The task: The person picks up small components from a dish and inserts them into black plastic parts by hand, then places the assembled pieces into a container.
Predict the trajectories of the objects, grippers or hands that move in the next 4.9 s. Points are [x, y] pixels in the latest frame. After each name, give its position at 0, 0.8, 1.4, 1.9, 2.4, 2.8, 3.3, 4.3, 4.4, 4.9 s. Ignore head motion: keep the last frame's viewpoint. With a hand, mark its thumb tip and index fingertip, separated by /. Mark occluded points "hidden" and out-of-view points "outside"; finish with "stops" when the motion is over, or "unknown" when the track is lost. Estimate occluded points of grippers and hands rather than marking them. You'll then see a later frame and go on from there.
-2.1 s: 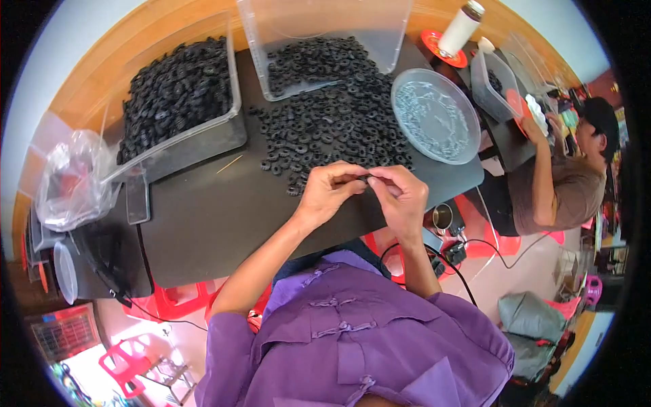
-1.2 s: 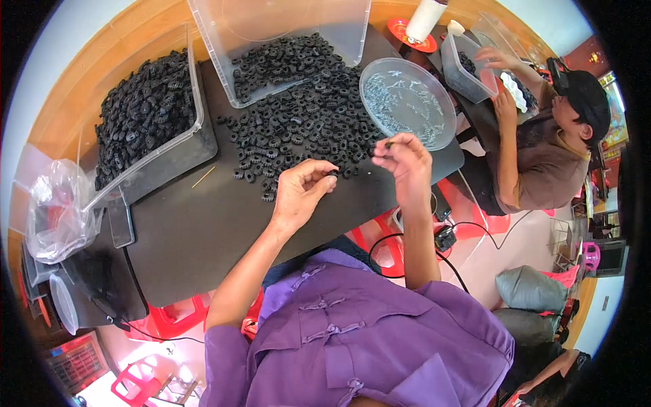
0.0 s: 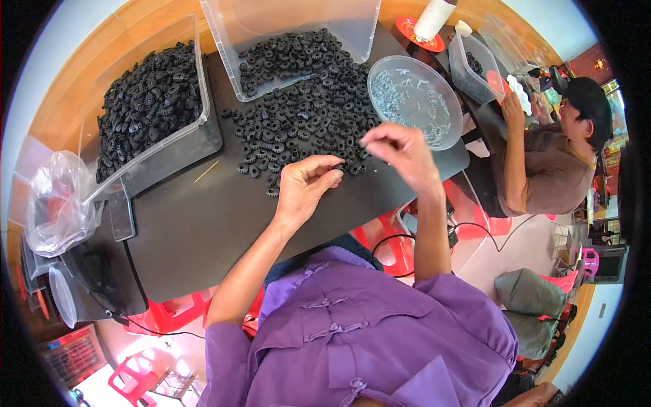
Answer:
small metal pin: hidden hidden [349, 157] [366, 159] [362, 154] [358, 157] [353, 161] [348, 166] [348, 166] hidden
left hand: [338, 172]/[341, 162] [335, 169]/[338, 160] [333, 165]/[335, 156] [328, 161]/[330, 153] [328, 161]/[330, 153] unknown
right hand: [373, 143]/[369, 141] [364, 151]/[359, 146] [363, 151]/[358, 139] [374, 148]/[362, 141] [371, 150]/[359, 150] [376, 144]/[357, 144] [361, 164]/[359, 160] [352, 169]/[347, 159] [354, 169]/[348, 160] [360, 165]/[355, 157]

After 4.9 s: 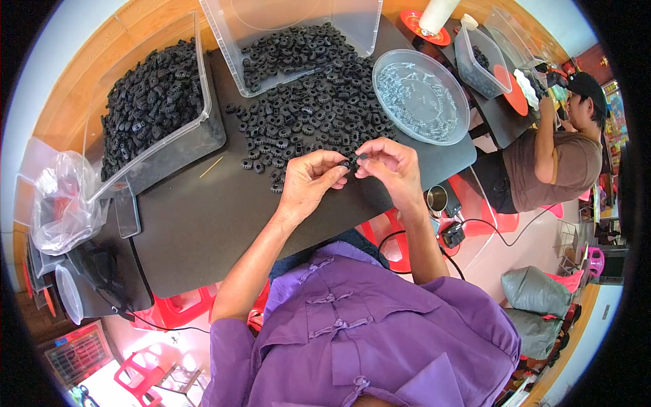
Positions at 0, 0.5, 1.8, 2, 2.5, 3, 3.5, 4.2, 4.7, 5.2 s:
black plastic ring part: [345, 164] [343, 162] [343, 166] [343, 167] [342, 164] [340, 163] [332, 159] hidden hidden hidden
left hand: [342, 168]/[345, 159] [341, 166]/[343, 157] [338, 172]/[340, 163] [338, 172]/[341, 163] [337, 172]/[338, 168] [339, 169]/[341, 166] [333, 162]/[339, 163] [144, 101]/[129, 81] [356, 156]/[358, 151] [355, 158]/[361, 149]
right hand: [365, 161]/[360, 152] [383, 148]/[372, 142] [353, 163]/[356, 160] [353, 166]/[354, 162] [344, 181]/[345, 153] [343, 176]/[344, 154] [336, 172]/[336, 152] [426, 144]/[427, 138] [392, 159]/[402, 150] [370, 168]/[377, 152]

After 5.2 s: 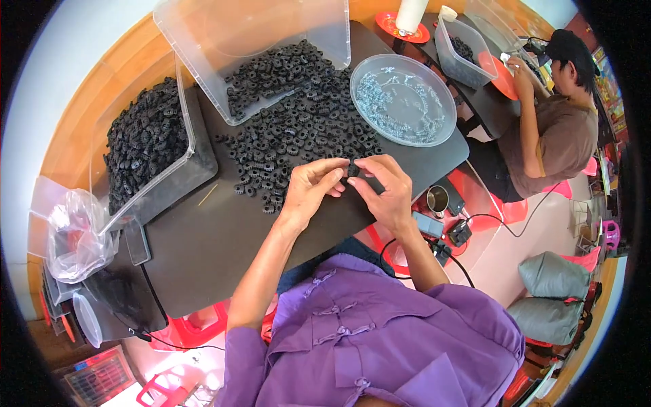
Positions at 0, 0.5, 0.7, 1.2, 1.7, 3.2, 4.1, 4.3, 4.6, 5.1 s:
black plastic ring part: [351, 170] [346, 174] [341, 167] [337, 165] [337, 165] [338, 168] [287, 158] [289, 162] [297, 164] [308, 169]
left hand: [340, 172]/[346, 162] [344, 178]/[348, 166] [340, 172]/[342, 164] [337, 168]/[339, 162] [338, 169]/[338, 161] [339, 171]/[340, 162] [286, 162]/[286, 153] [290, 166]/[290, 158] [296, 168]/[298, 160] [306, 174]/[307, 165]
right hand: [355, 179]/[360, 163] [356, 171]/[359, 174] [405, 131]/[407, 127] [406, 120]/[409, 115] [405, 108]/[405, 103] [351, 178]/[343, 160] [351, 159]/[348, 152] [351, 162]/[344, 156] [352, 158]/[344, 150] [320, 163]/[314, 157]

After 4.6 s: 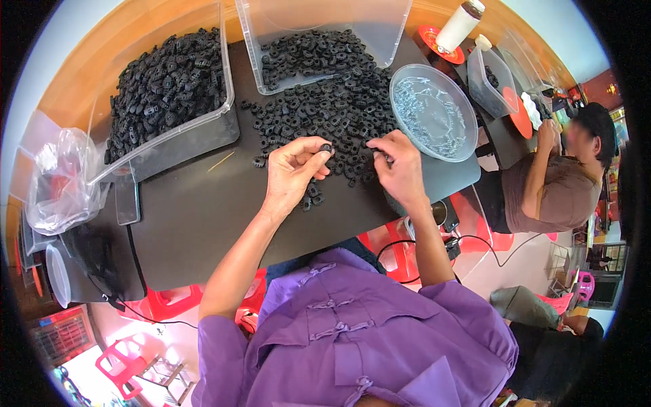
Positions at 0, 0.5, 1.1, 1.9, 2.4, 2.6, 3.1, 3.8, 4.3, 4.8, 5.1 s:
black plastic ring part: [327, 149] [336, 156] [336, 162] [334, 162] [326, 157] [325, 156] [329, 159] [328, 158] [135, 41] hidden hidden
left hand: [325, 153]/[327, 145] [332, 161]/[335, 152] [335, 167]/[337, 160] [332, 166]/[335, 161] [324, 161]/[326, 155] [322, 161]/[323, 157] [325, 165]/[327, 158] [331, 160]/[335, 167] [134, 40]/[131, 36] [366, 162]/[364, 155] [379, 164]/[375, 154]
right hand: [378, 155]/[372, 145] [351, 153]/[346, 145] [349, 160]/[349, 155] [346, 158]/[348, 156] [336, 156]/[336, 153] [336, 160]/[330, 146] [331, 173]/[334, 150] [329, 174]/[332, 151] [418, 152]/[423, 143] [436, 145]/[436, 142] [438, 131]/[438, 126]

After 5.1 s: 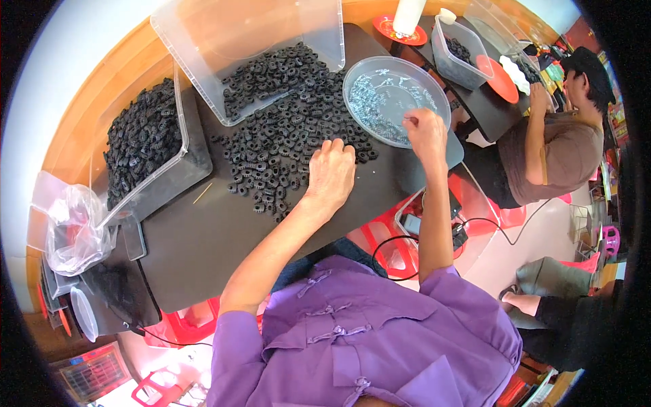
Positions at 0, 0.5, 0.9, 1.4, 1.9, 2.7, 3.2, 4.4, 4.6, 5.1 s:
black plastic ring part: hidden [302, 166] [302, 173] [303, 181] [301, 175] [305, 175] [309, 178] [302, 170] [303, 171] [307, 173]
left hand: [351, 167]/[345, 158] [311, 172]/[304, 156] [305, 181]/[302, 165] [306, 187]/[306, 177] [305, 182]/[302, 171] [305, 180]/[306, 167] [309, 185]/[311, 172] [300, 178]/[299, 172] [301, 179]/[302, 173] [306, 176]/[311, 178]
right hand: [407, 120]/[407, 115] [396, 110]/[397, 105] [342, 146]/[340, 141] [311, 178]/[317, 173] [342, 157]/[341, 152] [346, 174]/[344, 164] [322, 176]/[317, 170] [309, 179]/[304, 161] stops

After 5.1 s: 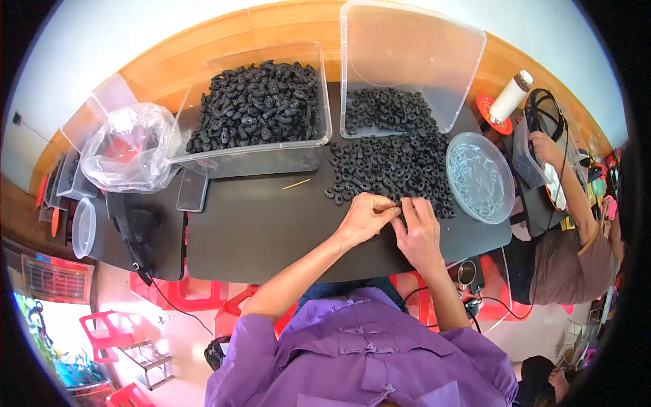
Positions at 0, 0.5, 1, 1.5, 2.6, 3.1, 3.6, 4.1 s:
black plastic ring part: [399, 208] [399, 207] [267, 57] hidden hidden hidden hidden hidden
black plastic ring part: hidden hidden hidden hidden [420, 218] [394, 196] [393, 201] [400, 216]
left hand: [395, 210]/[396, 213] [395, 207]/[395, 213] [267, 56]/[253, 36] [403, 222]/[406, 214] [411, 222]/[424, 213] [392, 201]/[396, 190] [390, 201]/[393, 192] [397, 220]/[403, 212]
right hand: [398, 217]/[404, 200] [394, 220]/[406, 195] [447, 221]/[450, 214] [461, 223]/[463, 218] [480, 188]/[481, 186] [435, 206]/[434, 202] [406, 213]/[407, 206] [407, 219]/[410, 216]

